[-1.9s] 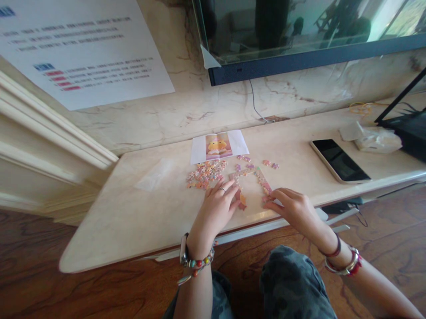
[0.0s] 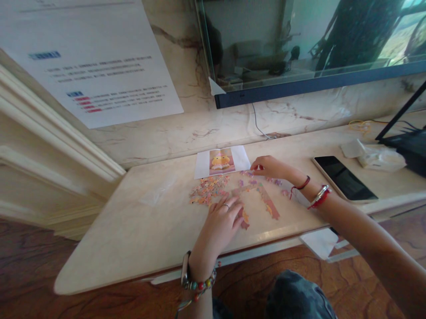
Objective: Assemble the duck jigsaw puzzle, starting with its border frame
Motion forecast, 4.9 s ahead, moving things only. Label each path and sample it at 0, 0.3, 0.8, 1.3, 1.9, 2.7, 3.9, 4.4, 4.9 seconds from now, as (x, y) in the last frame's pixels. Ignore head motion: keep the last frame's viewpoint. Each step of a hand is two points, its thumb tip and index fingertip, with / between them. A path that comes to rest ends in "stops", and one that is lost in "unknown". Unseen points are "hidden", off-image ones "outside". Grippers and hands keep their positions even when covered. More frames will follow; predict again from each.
small pink puzzle piece: hidden hidden (285, 192) (286, 193) (296, 209) (273, 213) (252, 226) (249, 226) (251, 233)
left hand: (239, 219)/(244, 207) (237, 217)/(241, 205) (237, 216)/(241, 204) (239, 217)/(242, 204) (242, 220)/(242, 203) (241, 220)/(244, 204) (229, 215)/(236, 202) (232, 224)/(238, 213) (235, 223)/(244, 211)
right hand: (254, 174)/(252, 174) (254, 176)/(252, 177) (269, 167)/(266, 171) (289, 196)/(289, 195) (298, 208)/(295, 201) (276, 214)/(276, 215) (254, 225)/(252, 227) (251, 226)/(250, 228) (253, 234)/(259, 239)

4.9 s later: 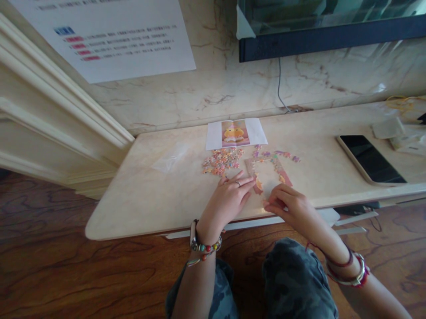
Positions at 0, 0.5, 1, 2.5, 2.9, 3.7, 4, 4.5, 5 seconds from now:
small pink puzzle piece: (264, 204) (265, 205) (267, 201) (301, 163) stops
small purple puzzle piece: hidden hidden (294, 158) (294, 158) (289, 153) (285, 170) (283, 167) (291, 161) (303, 161)
left hand: (249, 193)/(259, 184) (248, 191)/(258, 182) (247, 189)/(256, 181) (254, 180)/(261, 174) (257, 173)/(265, 169) (254, 184)/(263, 179) (251, 183)/(260, 176) (249, 186)/(259, 177) (248, 188)/(258, 179)
right hand: (268, 205)/(274, 209) (267, 209)/(266, 207) (278, 201)/(275, 190) (294, 149)/(288, 151) (290, 154)/(286, 154) (291, 170)/(285, 173) (291, 169)/(285, 171) (297, 162)/(292, 163) (311, 164)/(307, 164)

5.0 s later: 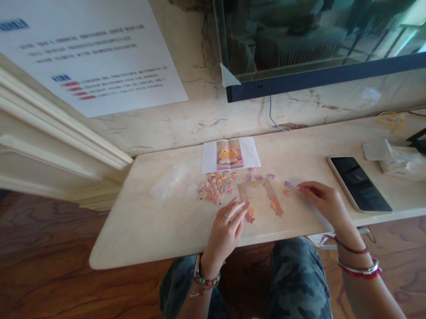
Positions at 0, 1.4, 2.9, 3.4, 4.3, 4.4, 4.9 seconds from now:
pink-orange puzzle piece: hidden (208, 186) (215, 176) (251, 222) (248, 221) (248, 222) (252, 226)
pink-yellow puzzle piece: hidden (248, 166) (251, 175) (267, 219) (274, 222) (279, 220) (282, 217)
left hand: (241, 219)/(250, 210) (205, 193)/(209, 188) (215, 176)/(216, 179) (251, 225)/(249, 222) (245, 228)/(245, 223) (243, 229)/(246, 225) (248, 231)/(251, 229)
right hand: (302, 191)/(299, 189) (251, 165)/(248, 166) (254, 181)/(252, 179) (273, 222)/(271, 225) (280, 229)/(277, 225) (285, 227)/(282, 222) (291, 226)/(284, 222)

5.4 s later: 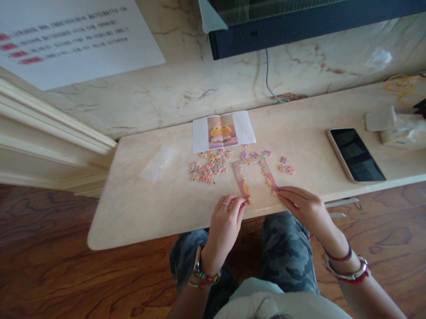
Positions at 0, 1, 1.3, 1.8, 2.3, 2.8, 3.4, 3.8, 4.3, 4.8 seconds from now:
pink-yellow puzzle piece: (275, 192) (252, 203) (256, 206) (264, 201) (253, 201) (252, 200) (267, 196) (274, 195) (275, 194) (278, 193)
left hand: (244, 207)/(247, 204) (236, 211)/(240, 205) (238, 210)/(241, 209) (245, 207)/(247, 207) (245, 206)/(248, 199) (246, 207)/(247, 202) (244, 207)/(245, 201) (267, 210)/(266, 204) (259, 216)/(265, 210) (249, 210)/(250, 212)
right hand: (283, 199)/(277, 195) (255, 210)/(254, 205) (260, 210)/(258, 208) (267, 207)/(262, 202) (258, 207)/(253, 202) (254, 204)/(250, 202) (274, 200)/(269, 196) (279, 200)/(279, 197) (278, 200)/(274, 199) (281, 195)/(281, 193)

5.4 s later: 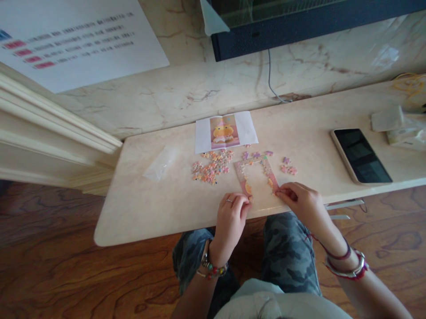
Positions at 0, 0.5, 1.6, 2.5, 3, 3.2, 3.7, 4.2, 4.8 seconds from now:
small pink puzzle piece: (292, 170) (292, 170) (292, 170) (292, 170) (292, 170) (293, 170) (282, 192) (279, 200) (278, 199)
pink-yellow puzzle piece: (276, 192) (274, 191) (254, 200) (253, 199) hidden hidden hidden hidden hidden
left hand: (247, 205)/(249, 206) (248, 204)/(249, 207) (248, 205)/(248, 203) (247, 200)/(250, 198) (242, 200)/(247, 197) (240, 201)/(247, 193) stops
right hand: (279, 193)/(280, 194) (281, 197)/(274, 197) (260, 203)/(254, 204) (260, 206)/(255, 204) (300, 178)/(298, 168) (296, 176)/(293, 170) (291, 195)/(285, 192) (286, 202)/(281, 202) (286, 203)/(281, 202)

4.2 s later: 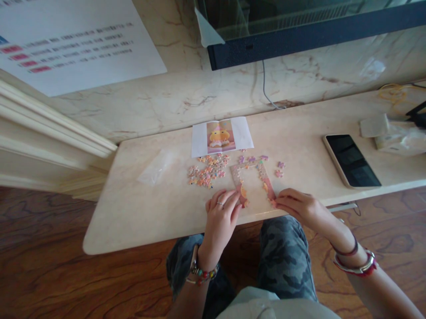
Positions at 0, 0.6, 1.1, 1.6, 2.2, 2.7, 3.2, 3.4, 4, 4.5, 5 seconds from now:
lilac puzzle piece: (280, 165) (280, 165) (280, 165) (280, 165) (281, 165) (285, 164) (261, 155) (245, 149) (263, 151) (266, 151) (267, 153)
left hand: (238, 206)/(241, 194) (238, 206)/(241, 195) (237, 207)/(240, 197) (238, 206)/(242, 195) (235, 207)/(237, 195) (232, 208)/(235, 198) stops
right hand: (281, 207)/(276, 206) (281, 207)/(276, 206) (278, 210)/(272, 206) (286, 173)/(281, 162) (284, 167)/(281, 166) (287, 165)/(284, 166) (264, 154)/(257, 156) (250, 151)/(243, 153) (265, 152)/(261, 157) (271, 151)/(266, 156) (281, 175)/(276, 174)

